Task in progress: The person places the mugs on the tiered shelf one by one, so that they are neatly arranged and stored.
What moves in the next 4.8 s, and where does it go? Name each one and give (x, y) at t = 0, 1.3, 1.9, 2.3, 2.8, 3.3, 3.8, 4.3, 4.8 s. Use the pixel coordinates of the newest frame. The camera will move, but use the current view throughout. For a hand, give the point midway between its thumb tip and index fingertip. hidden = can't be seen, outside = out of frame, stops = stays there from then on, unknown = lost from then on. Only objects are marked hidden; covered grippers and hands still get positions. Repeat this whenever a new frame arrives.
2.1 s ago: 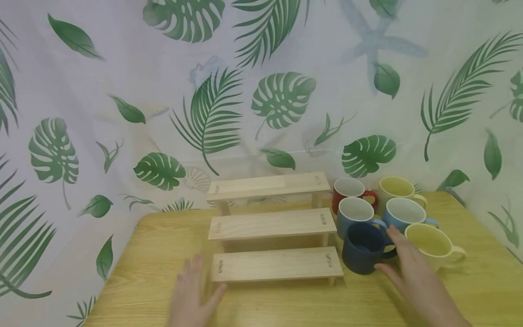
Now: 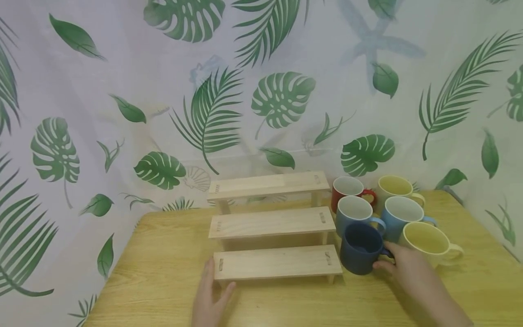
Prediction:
dark blue mug: (361, 248) (360, 247) (360, 249) (360, 243) (353, 217) (309, 194) (266, 180) (242, 168) (235, 170)
right hand: (374, 253) (376, 254) (377, 256) (380, 251) (375, 230) (332, 202) (291, 187) (266, 172) (258, 172)

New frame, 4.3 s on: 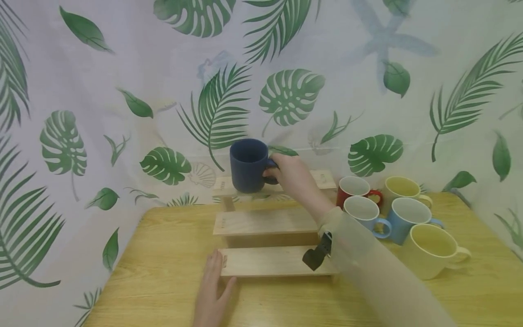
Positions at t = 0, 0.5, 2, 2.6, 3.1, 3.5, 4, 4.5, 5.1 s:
dark blue mug: (249, 165) (241, 168) stops
right hand: (272, 170) (264, 170) (265, 167) (290, 187) (311, 213) (327, 224) (348, 235) (371, 241) (400, 252)

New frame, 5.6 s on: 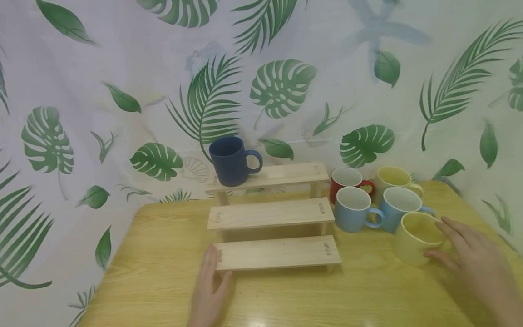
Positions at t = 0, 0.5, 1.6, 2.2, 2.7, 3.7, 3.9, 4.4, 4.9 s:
yellow mug: (418, 239) (418, 239) (416, 241) (405, 246) (390, 250) (366, 224) (352, 216) (321, 189) (298, 166)
right hand: (426, 233) (433, 236) (429, 245) (423, 251) (409, 256) (386, 230) (376, 221) (343, 190) (321, 166)

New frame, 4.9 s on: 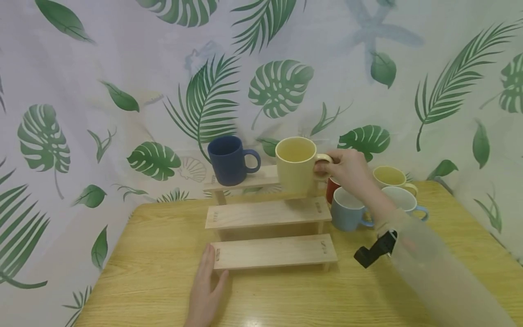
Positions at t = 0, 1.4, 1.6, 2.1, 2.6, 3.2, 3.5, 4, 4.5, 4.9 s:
yellow mug: (296, 165) (279, 155) stops
right hand: (318, 165) (301, 157) (301, 159) (311, 159) (338, 169) (354, 185) (356, 193) (356, 199) (356, 209) (359, 218)

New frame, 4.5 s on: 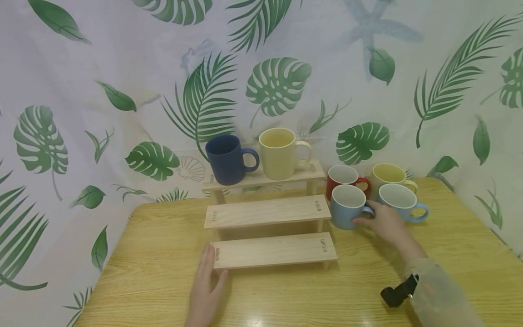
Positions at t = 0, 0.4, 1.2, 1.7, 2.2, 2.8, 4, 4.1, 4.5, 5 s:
light blue mug: (347, 207) (346, 208) (346, 208) (348, 212) (353, 206) (351, 199) (276, 201) (267, 202) (243, 199) (230, 201)
right hand: (356, 207) (359, 215) (361, 216) (362, 219) (370, 216) (370, 207) (301, 201) (293, 201) (271, 199) (260, 200)

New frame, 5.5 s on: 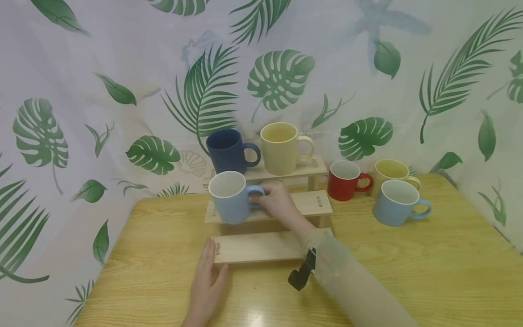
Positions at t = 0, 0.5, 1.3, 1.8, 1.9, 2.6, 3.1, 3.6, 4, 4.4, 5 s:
right hand: (259, 196) (258, 192) (311, 189) (342, 193) (347, 193) (399, 190) (408, 192) (408, 200) (409, 206) stops

